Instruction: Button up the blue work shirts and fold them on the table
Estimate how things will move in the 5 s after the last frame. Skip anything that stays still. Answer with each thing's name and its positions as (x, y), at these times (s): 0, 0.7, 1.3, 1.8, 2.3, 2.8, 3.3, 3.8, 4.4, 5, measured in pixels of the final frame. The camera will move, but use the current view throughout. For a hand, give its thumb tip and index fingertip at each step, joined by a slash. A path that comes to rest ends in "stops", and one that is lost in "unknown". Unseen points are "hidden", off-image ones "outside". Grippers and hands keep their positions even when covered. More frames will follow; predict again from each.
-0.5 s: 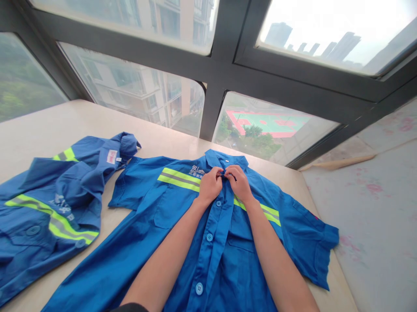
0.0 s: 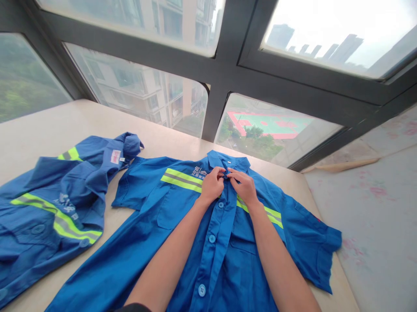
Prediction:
bright blue work shirt with reflective stripes: (211, 249) (211, 248) (211, 248) (212, 248) (210, 263) (210, 263) (210, 263) (210, 263) (210, 263) (211, 267)
left hand: (221, 178)/(226, 172) (221, 176)/(224, 177) (224, 179)/(224, 178) (225, 190)/(225, 175) (237, 262)/(230, 219) (228, 287)/(228, 240) (235, 292)/(229, 242) (191, 231)/(187, 238) (168, 176)/(172, 170) (158, 158)/(151, 161)
right hand: (232, 177)/(225, 178) (228, 177)/(223, 177) (226, 177)/(221, 173) (225, 177)/(224, 170) (229, 172)/(232, 167) (232, 179)/(235, 169) (198, 202)/(198, 187) (204, 215)/(204, 197) (204, 218)/(204, 200) (204, 219)/(205, 201)

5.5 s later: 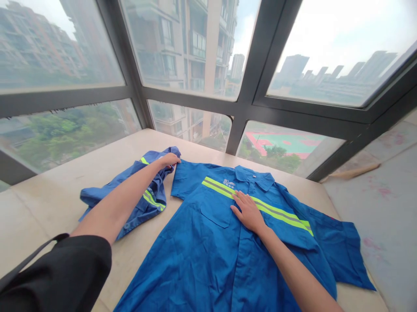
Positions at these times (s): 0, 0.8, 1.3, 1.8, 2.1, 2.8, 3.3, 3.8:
bright blue work shirt with reflective stripes: (237, 243) (239, 246) (238, 245) (238, 243) (238, 243) (240, 241) (239, 246) (236, 257)
left hand: (180, 163)/(179, 165) (219, 168)/(219, 167) (205, 174)/(203, 177) (212, 180)/(206, 178) (213, 170)/(212, 175) (216, 176)/(209, 175) (205, 179)/(203, 179) (188, 211)/(186, 213)

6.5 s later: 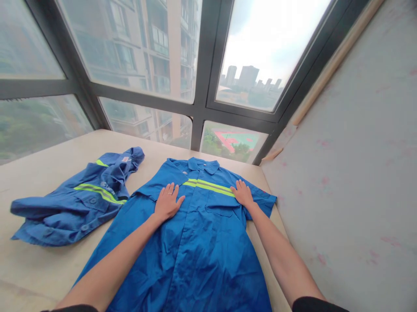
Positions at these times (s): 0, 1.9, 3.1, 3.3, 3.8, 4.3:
left hand: (184, 197)/(178, 186) (243, 266)/(245, 237) (249, 259)/(256, 241) (262, 276)/(256, 261) (248, 261)/(248, 263) (267, 270)/(267, 271)
right hand: (232, 187)/(236, 181) (265, 196)/(267, 198) (261, 201)/(264, 200) (258, 204)/(262, 202) stops

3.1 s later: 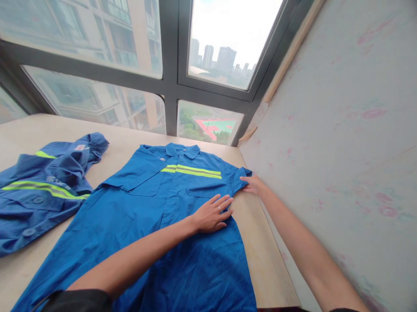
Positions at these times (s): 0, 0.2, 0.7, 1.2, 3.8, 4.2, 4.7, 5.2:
bright blue work shirt with reflective stripes: (163, 213) (162, 214) (162, 214) (164, 215) (170, 207) (169, 206) (168, 208) (166, 212)
left hand: (227, 229)/(233, 213) (239, 240)/(234, 229) (227, 230)/(227, 232) (243, 235)/(243, 235) unknown
right hand: (238, 178)/(241, 177) (235, 181)/(239, 179) (236, 183)/(239, 181) (237, 183)/(240, 181) (214, 183)/(212, 174) (212, 194)/(211, 183) (235, 205)/(236, 197) (236, 222)/(241, 235)

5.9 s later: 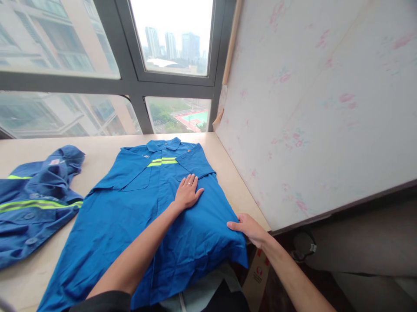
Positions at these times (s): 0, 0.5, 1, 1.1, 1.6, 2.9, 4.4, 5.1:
bright blue work shirt with reflective stripes: (158, 204) (158, 204) (156, 208) (156, 208) (138, 213) (138, 213) (142, 215) (84, 292)
left hand: (203, 189)/(197, 178) (203, 189)/(199, 177) (202, 189)/(198, 178) (202, 189)/(198, 178) (202, 192)/(200, 182) (171, 208)/(165, 195) (111, 253)/(125, 245) outside/(6, 194)
right hand: (227, 225)/(224, 225) (232, 206)/(227, 212) (215, 181)/(219, 179) (219, 182)/(222, 181) (209, 188)/(205, 181) (203, 180)/(202, 172) (218, 213)/(213, 213) (225, 175)/(221, 178)

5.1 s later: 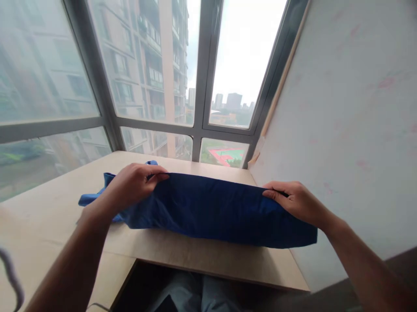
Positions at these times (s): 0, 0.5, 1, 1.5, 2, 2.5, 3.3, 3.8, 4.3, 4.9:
bright blue work shirt with reflective stripes: (212, 208) (208, 203) (205, 200) (204, 203) (206, 204) (205, 201) (209, 205) (208, 207) (204, 203) (204, 203)
left hand: (165, 175)/(168, 175) (184, 167)/(178, 170) (187, 173)/(182, 175) (187, 176)/(183, 180) (188, 177)/(185, 180) (195, 177)/(194, 175) (214, 185)/(212, 185) (209, 184)/(210, 184) (212, 200)/(212, 196) (175, 202)/(172, 195)
right hand: (262, 190)/(258, 194) (236, 174)/(239, 178) (228, 176)/(229, 178) (228, 182)/(231, 187) (230, 183)/(233, 187) (226, 180)/(229, 184) (231, 185)/(235, 188) (231, 186)/(234, 190) (210, 194)/(208, 189) (228, 198)/(228, 194)

